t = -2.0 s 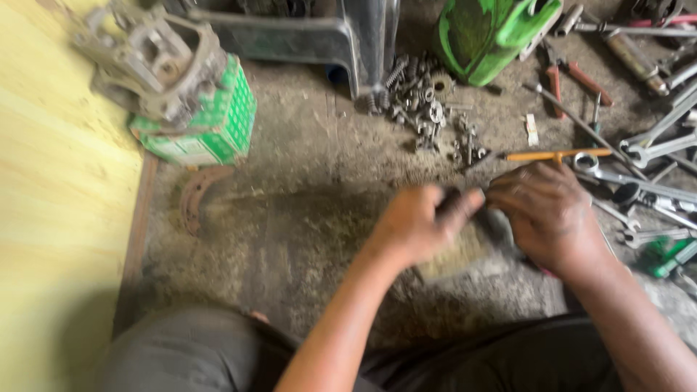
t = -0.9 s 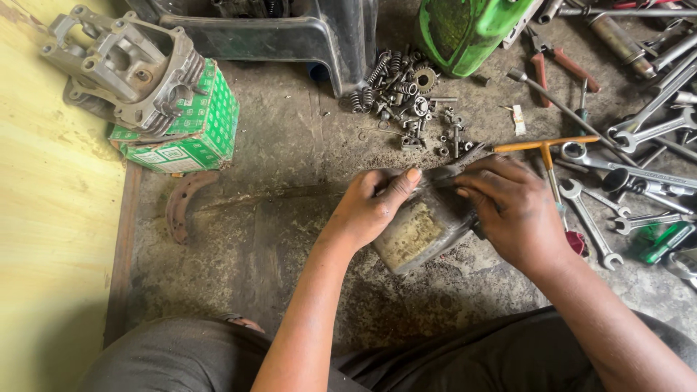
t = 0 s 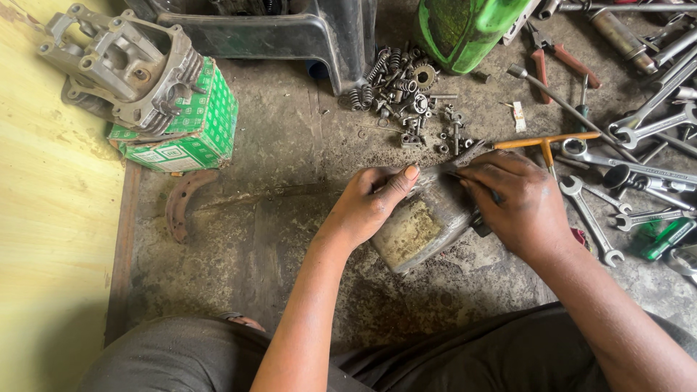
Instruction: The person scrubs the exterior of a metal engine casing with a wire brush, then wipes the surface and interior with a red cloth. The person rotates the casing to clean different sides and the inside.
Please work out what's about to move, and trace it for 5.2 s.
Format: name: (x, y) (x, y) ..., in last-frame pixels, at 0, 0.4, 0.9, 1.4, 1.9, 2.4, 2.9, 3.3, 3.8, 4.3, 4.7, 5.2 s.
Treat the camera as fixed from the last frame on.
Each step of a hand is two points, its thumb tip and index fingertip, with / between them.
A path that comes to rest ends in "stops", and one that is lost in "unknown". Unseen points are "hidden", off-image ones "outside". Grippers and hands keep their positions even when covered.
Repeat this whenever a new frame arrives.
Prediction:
metal engine casing: (423, 221) (421, 224) (424, 225) (422, 223) (421, 228) (421, 226) (380, 258) (375, 258) (371, 233) (388, 260) (386, 249) (391, 244)
small flat metal scraper: (451, 170) (440, 175) (436, 177) (449, 180) (442, 181) (443, 179) (417, 213) (440, 216) (486, 206) (518, 209) (489, 205) (427, 255)
left hand: (417, 173)/(413, 192) (421, 174)/(412, 206) (421, 173)/(405, 209) (420, 175)/(411, 208) (423, 179)/(419, 208) (422, 175)/(416, 202) (373, 207)/(369, 225) (364, 217)/(359, 224) (318, 177)/(337, 190) (367, 189)/(367, 205) (366, 186)/(361, 207) (370, 177)/(382, 211)
right hand: (469, 185)/(464, 170) (460, 188)/(456, 169) (466, 190)/(452, 168) (470, 181)/(472, 172) (460, 198)/(467, 186) (452, 201)/(465, 193) (414, 203)/(432, 202) (431, 195)/(443, 203) (500, 193)/(502, 203) (524, 200)/(515, 213) (490, 205)/(486, 220) (433, 249)/(437, 246)

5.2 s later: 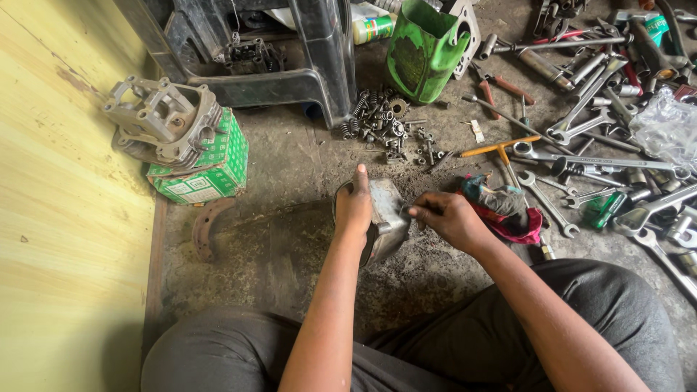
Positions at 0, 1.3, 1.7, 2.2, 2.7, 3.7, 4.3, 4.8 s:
metal engine casing: (381, 219) (382, 216) (385, 203) (383, 191) (361, 151) (425, 188) (373, 173) (345, 161)
dirty red cloth: (503, 210) (502, 200) (478, 194) (417, 187) (410, 192) hidden (404, 236) (410, 192)
small flat metal scraper: (407, 209) (436, 273) stops
left hand: (360, 166)/(371, 196) (363, 169)/(372, 190) (359, 158)/(382, 173) (398, 173)/(409, 191) (368, 149)/(370, 150) (381, 155)/(412, 170) (305, 149)/(342, 149) (339, 162)/(341, 150)
right hand: (413, 215)/(416, 215) (494, 199)/(505, 187) (494, 160)/(492, 156) (425, 221)/(423, 206) (410, 231)/(407, 225) (470, 187)/(454, 169) (437, 199)/(415, 187) (425, 206)/(410, 185)

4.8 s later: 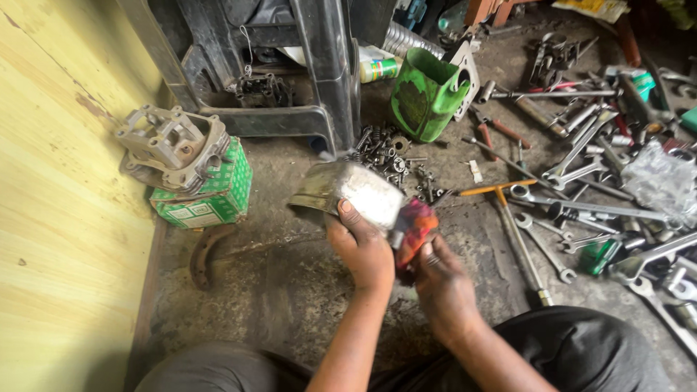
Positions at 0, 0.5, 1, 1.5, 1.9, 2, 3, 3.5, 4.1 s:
metal engine casing: (351, 199) (362, 194) (407, 210) (441, 218) (463, 232) (473, 236) (528, 259) (509, 262) (434, 203)
dirty red cloth: (414, 234) (475, 227) (501, 217) (485, 253) (425, 192) (433, 191) (490, 175) (492, 191) (470, 238)
left hand: (345, 201)/(347, 188) (421, 219)/(396, 216) (431, 221)/(411, 219) (482, 256)/(443, 255) (532, 290)/(499, 274) (555, 321)/(516, 278) (485, 239)/(457, 196) (464, 227)/(457, 187) (406, 225)/(394, 180)
right hand: (427, 247)/(413, 225) (523, 215)/(500, 188) (533, 205)/(521, 175) (503, 209)/(482, 203) (516, 236)/(477, 217) (553, 267)/(503, 232) (543, 227)/(514, 220) (544, 214)/(524, 208) (423, 271)/(423, 265)

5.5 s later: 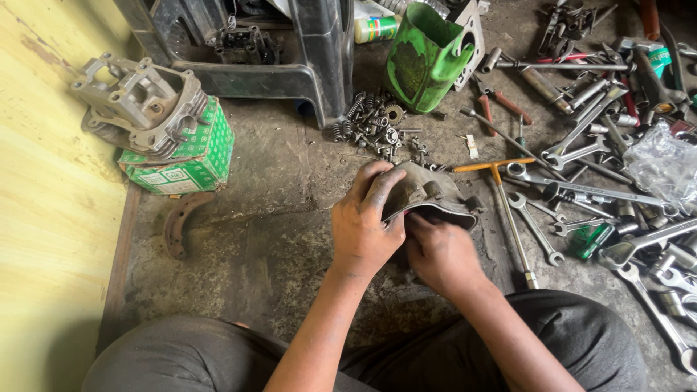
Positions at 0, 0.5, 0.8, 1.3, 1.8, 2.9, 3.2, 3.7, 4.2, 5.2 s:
metal engine casing: (423, 199) (383, 178) (403, 183) (399, 182) (386, 180) (360, 191) (370, 191) (371, 192) (423, 211) (388, 213)
dirty red cloth: (423, 223) (398, 221) (419, 221) (409, 234) (417, 199) (517, 231) (540, 225) (493, 231) (499, 229) (499, 229)
left hand: (397, 207)/(400, 173) (342, 171)/(333, 149) (371, 184)/(358, 164) (360, 186)/(360, 143) (356, 184)/(355, 151) (317, 185)/(316, 163) (323, 185)/(316, 167) (327, 186)/(325, 166) (381, 212)/(379, 184) (346, 199)/(344, 181)
right hand: (414, 239)/(407, 220) (418, 248)/(399, 227) (412, 252)/(406, 219) (399, 272)/(378, 253) (426, 237)/(409, 213) (615, 196)/(619, 179) (627, 201)/(616, 186) (541, 186)/(539, 180) (412, 240)/(417, 229) (499, 244)/(505, 209)

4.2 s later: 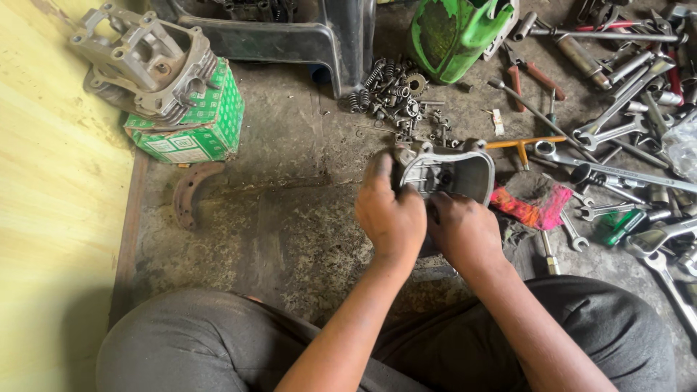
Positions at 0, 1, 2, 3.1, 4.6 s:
metal engine casing: (444, 185) (405, 186) (409, 180) (411, 182) (436, 164)
dirty red cloth: (530, 205) (530, 205) (662, 178) (642, 214) (461, 184)
left hand: (398, 185)/(398, 155) (362, 171)/(360, 151) (366, 167)/(362, 145) (370, 166)/(366, 145) (394, 178)/(404, 126)
right hand: (429, 215)/(435, 205) (518, 222)/(527, 186) (648, 193)/(643, 200) (648, 206)/(645, 213) (418, 231)/(422, 228)

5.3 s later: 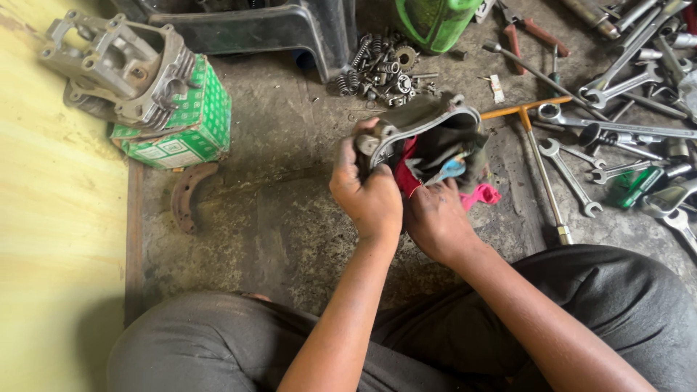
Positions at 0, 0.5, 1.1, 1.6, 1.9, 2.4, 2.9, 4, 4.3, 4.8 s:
metal engine casing: (417, 139) (389, 164) (387, 148) (401, 160) (393, 163) (395, 165) (423, 174) (427, 184) (426, 189) (417, 185)
dirty red cloth: (444, 163) (541, 134) (599, 169) (599, 165) (599, 135) (559, 122) (448, 158) (448, 166) (442, 161) (573, 132)
left hand: (375, 172)/(376, 128) (348, 170)/(339, 151) (340, 161)/(327, 139) (356, 158)/(353, 112) (345, 151)/(349, 131) (354, 158)/(355, 145) (381, 166)/(383, 147) (383, 166)/(386, 150) (388, 164)/(382, 154) (382, 162)/(377, 163)
right hand: (410, 208)/(413, 202) (584, 110)/(585, 99) (656, 125)/(653, 117) (641, 112)/(638, 105) (635, 96)/(632, 89) (582, 109)/(578, 101) (424, 197)/(414, 189) (428, 191)/(420, 170) (426, 184)/(422, 170) (631, 100)/(628, 95)

